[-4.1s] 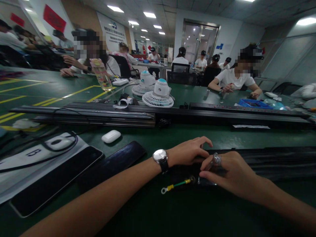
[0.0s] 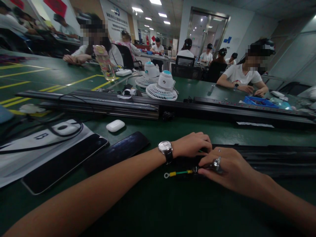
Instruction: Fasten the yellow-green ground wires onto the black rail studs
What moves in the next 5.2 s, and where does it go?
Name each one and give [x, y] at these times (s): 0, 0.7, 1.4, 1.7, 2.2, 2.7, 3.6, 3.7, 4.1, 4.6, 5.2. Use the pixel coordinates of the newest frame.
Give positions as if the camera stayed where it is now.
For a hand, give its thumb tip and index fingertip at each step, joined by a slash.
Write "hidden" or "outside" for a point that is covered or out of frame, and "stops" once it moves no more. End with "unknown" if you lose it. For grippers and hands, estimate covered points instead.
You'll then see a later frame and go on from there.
small silver wrench: [211, 166] [212, 162] [217, 163] [212, 160] [214, 156] [210, 161] [213, 170] [215, 173] [215, 159] [209, 164] [215, 163]
right hand: [202, 171]/[201, 171] [203, 167]/[202, 165] [210, 171]/[207, 169] [207, 168]/[206, 167] [207, 161]/[206, 164] [203, 166]/[200, 168] [206, 176]/[201, 175] [208, 177]/[202, 178] [210, 169]/[207, 167] [203, 171]/[201, 170] [209, 170]/[203, 170]

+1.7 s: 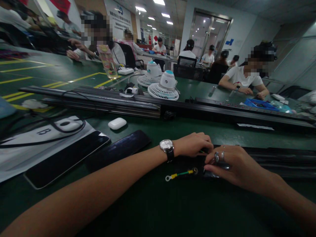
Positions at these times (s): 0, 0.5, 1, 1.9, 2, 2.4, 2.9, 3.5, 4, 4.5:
small silver wrench: [213, 160] [215, 156] [211, 161] [214, 170] [216, 172] [216, 159] [210, 164] [216, 163] [213, 161] [212, 163]
right hand: [208, 168]/[207, 167] [208, 161]/[207, 164] [204, 165]/[201, 167] [206, 175]/[202, 174] [208, 177]/[203, 178] [211, 168]/[208, 167] [204, 170]/[202, 169] [210, 170]/[204, 169] [204, 168]/[204, 167] [203, 169]/[203, 168]

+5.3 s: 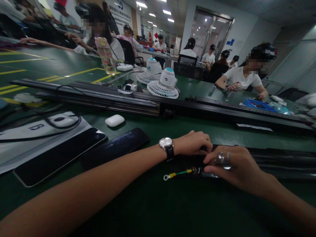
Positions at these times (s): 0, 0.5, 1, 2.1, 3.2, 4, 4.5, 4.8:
small silver wrench: [214, 162] [212, 166] [218, 165] [215, 169] [212, 164] [214, 162] [213, 162] [211, 163]
right hand: [207, 169]/[206, 167] [205, 175]/[202, 171] [210, 170]/[205, 168] [208, 174]/[202, 172] [205, 172]/[204, 167] [208, 167]/[207, 165] [205, 168]/[205, 164] [203, 169]/[203, 166]

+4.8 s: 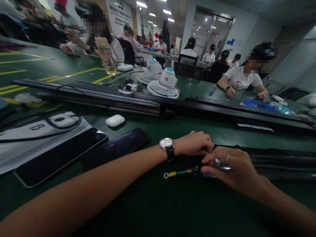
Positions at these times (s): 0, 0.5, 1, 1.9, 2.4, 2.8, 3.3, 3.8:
small silver wrench: [212, 163] [213, 163] [213, 160] [214, 156] [215, 157] [217, 160] [213, 163] [216, 162]
right hand: [204, 169]/[204, 166] [209, 169]/[208, 165] [208, 166]/[207, 164] [208, 161]/[209, 161] [207, 165]/[208, 166] [209, 164]/[208, 167] [206, 169]/[204, 170] [208, 168]/[207, 167]

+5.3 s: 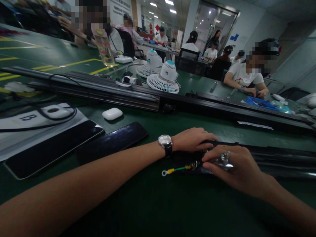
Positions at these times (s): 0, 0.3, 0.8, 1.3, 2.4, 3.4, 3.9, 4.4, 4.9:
small silver wrench: [215, 161] [214, 163] [213, 165] [216, 160] [214, 163] [214, 164] [215, 164] [215, 169] [217, 162]
right hand: [205, 167]/[204, 165] [205, 169]/[204, 166] [205, 171]/[202, 170] [208, 166]/[206, 166] [205, 170]/[205, 168] [204, 169]/[205, 167] [205, 169]/[205, 169] [207, 172]/[206, 172] [207, 168]/[206, 168]

